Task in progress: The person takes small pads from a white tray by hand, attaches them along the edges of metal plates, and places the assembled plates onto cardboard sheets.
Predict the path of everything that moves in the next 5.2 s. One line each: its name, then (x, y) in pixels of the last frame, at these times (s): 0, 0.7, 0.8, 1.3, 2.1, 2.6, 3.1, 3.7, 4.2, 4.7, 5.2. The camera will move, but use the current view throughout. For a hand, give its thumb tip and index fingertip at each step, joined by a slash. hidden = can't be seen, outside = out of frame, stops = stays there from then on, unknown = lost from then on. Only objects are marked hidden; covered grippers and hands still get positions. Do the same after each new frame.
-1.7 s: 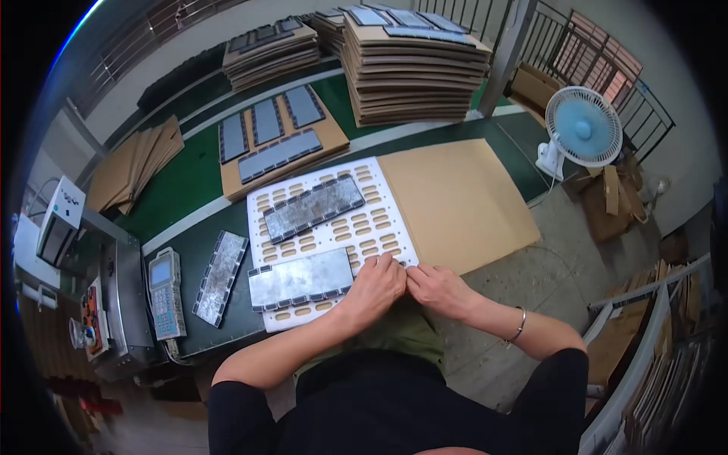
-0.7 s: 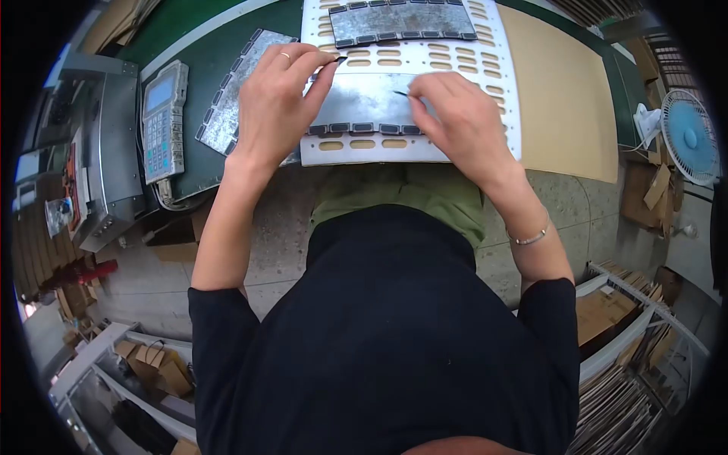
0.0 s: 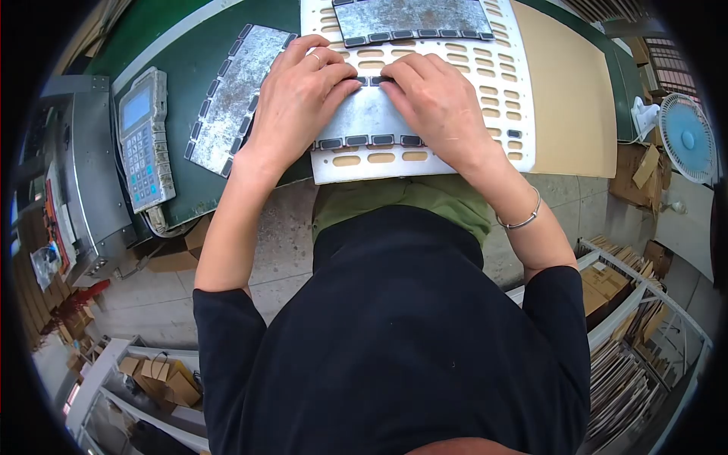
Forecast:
shiny metal plate with black pads: (366, 113) (411, 113) (411, 113) (411, 113) (381, 111) (374, 112) (379, 113) (168, 0) (192, 12) stops
mottled metal plate with black pads: (412, 18) (412, 18) (412, 18) (412, 18) (412, 18) (412, 18) (412, 18) (412, 18) (412, 18) (412, 18) (473, 58)
brown cardboard sheet: (565, 93) (565, 93) (565, 93) (565, 93) (565, 93) (565, 93) (565, 93) (565, 93) (572, 94) (595, 122) (616, 144)
white slotted tray: (419, 74) (419, 74) (419, 74) (419, 74) (419, 74) (419, 74) (419, 74) (419, 74) (419, 74) (451, 95) (480, 113)
small black pad: (514, 133) (514, 133) (514, 133) (510, 133) (448, 87) (408, 80) hidden hidden hidden hidden hidden
left hand: (351, 84)/(347, 72) (346, 101)/(351, 80) (353, 130)/(363, 112) (347, 155)/(357, 145) (291, 118)/(276, 97) (294, 119)/(290, 105) (300, 118)/(304, 102) (132, 62)/(139, 54) (156, 46)/(165, 46) (400, 88)/outside (414, 87)/(389, 28)
right hand: (388, 88)/(392, 79) (530, 109)/(532, 101) (548, 138)/(550, 132) (526, 151)/(523, 145) (466, 100)/(471, 100) (418, 86)/(419, 80) (461, 73)/(456, 54) (591, 153)/(589, 142) (576, 174)/(560, 176) (586, 189)/(583, 177) (618, 180)/(630, 174)

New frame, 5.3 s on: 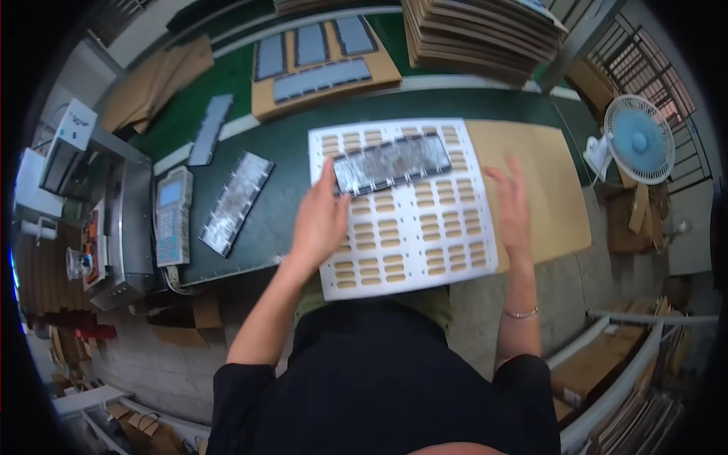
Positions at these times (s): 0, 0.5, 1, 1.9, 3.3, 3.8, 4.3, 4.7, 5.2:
mottled metal plate with black pads: (391, 164) (390, 156) (301, 111) (383, 151) (443, 177) stops
mottled metal plate with black pads: (237, 202) (237, 202) (237, 202) (237, 202) (237, 202) (227, 208) (264, 179) (389, 166) (372, 192)
brown cardboard sheet: (535, 191) (535, 191) (533, 194) (417, 199) (411, 187) (401, 197) stops
left hand: (343, 197)/(326, 157) (337, 160)/(340, 153) (244, 171)/(252, 162) (329, 181)/(334, 168) (231, 258)/(184, 237) (222, 252)/(191, 243) (225, 264)/(223, 239) (324, 226)/(356, 215) (235, 162)/(213, 145)
right hand: (504, 179)/(507, 158) (459, 153)/(464, 139) (549, 242)/(550, 233) (477, 261)/(481, 243) (500, 245)/(506, 226) (262, 160)/(260, 146) (284, 125)/(289, 103) (402, 105)/(402, 88) (405, 121)/(402, 96)

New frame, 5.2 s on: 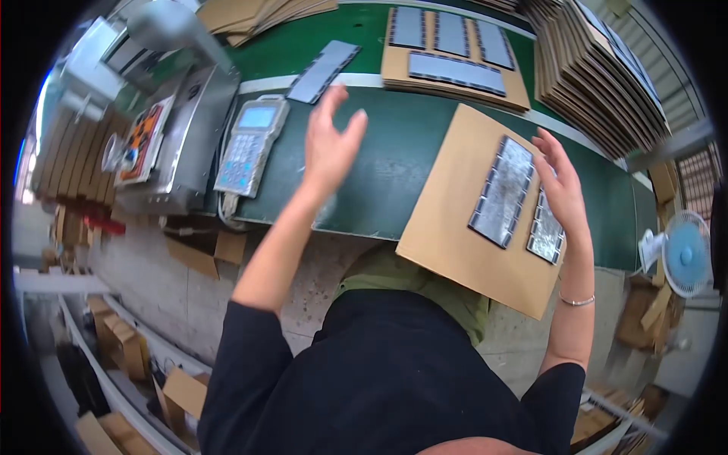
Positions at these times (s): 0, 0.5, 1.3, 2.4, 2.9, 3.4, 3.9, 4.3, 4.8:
shiny metal plate with black pads: (323, 72) (323, 72) (317, 71) (450, 140) (455, 166) stops
left hand: (362, 116)/(340, 88) (311, 63)/(295, 53) (308, 111)/(286, 98) (421, 230)/(416, 183) (416, 231)/(428, 207) (429, 181)/(424, 149) (453, 153)/(439, 129) (474, 247)/(489, 234) (482, 256)/(492, 236)
right hand: (537, 157)/(539, 132) (458, 103)/(452, 88) (349, 36)/(350, 25) (491, 98)/(485, 91) (489, 122)/(480, 109) (493, 124)/(483, 110) (517, 132)/(508, 116) (523, 134)/(516, 119) (529, 139)/(523, 125)

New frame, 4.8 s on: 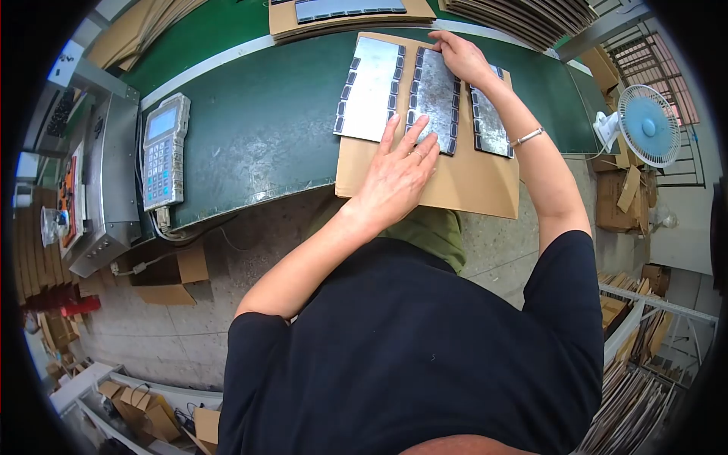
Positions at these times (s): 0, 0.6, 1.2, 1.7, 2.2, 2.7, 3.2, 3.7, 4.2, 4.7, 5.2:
shiny metal plate with black pads: (371, 89) (371, 89) (381, 86) (422, 87) stops
mottled metal plate with black pads: (435, 100) (436, 102) (472, 96) stops
brown cardboard sheet: (432, 130) (432, 130) (432, 130) (432, 130) (432, 130) (436, 123) (471, 126) (470, 117) stops
left hand: (429, 169)/(432, 145) (417, 170)/(439, 146) (373, 140)/(367, 113) (194, 151)/(153, 138) (182, 160)/(154, 148) (321, 153)/(315, 129) (324, 158)/(317, 134) (324, 160)/(316, 133) (329, 171)/(322, 144) (272, 133)/(273, 100) unknown
right hand: (441, 43)/(432, 34) (440, 41)/(430, 34) (405, 38)/(393, 26) (468, 58)/(458, 29) (555, 204)/(556, 193) (525, 191)/(514, 174) (554, 170)/(548, 158) (641, 156)/(641, 125) unknown

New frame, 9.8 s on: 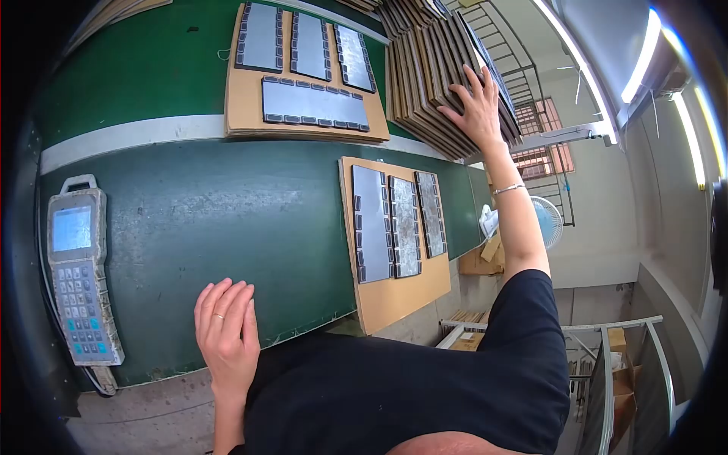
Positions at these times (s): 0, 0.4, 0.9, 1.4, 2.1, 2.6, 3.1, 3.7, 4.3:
right hand: (449, 102)/(452, 86) (447, 103)/(451, 84) (438, 105)/(435, 91) (430, 108)/(434, 90) (428, 113)/(423, 102) (415, 120)/(423, 102) (418, 120)/(406, 100) (411, 122)/(399, 114) (398, 134)/(397, 122)

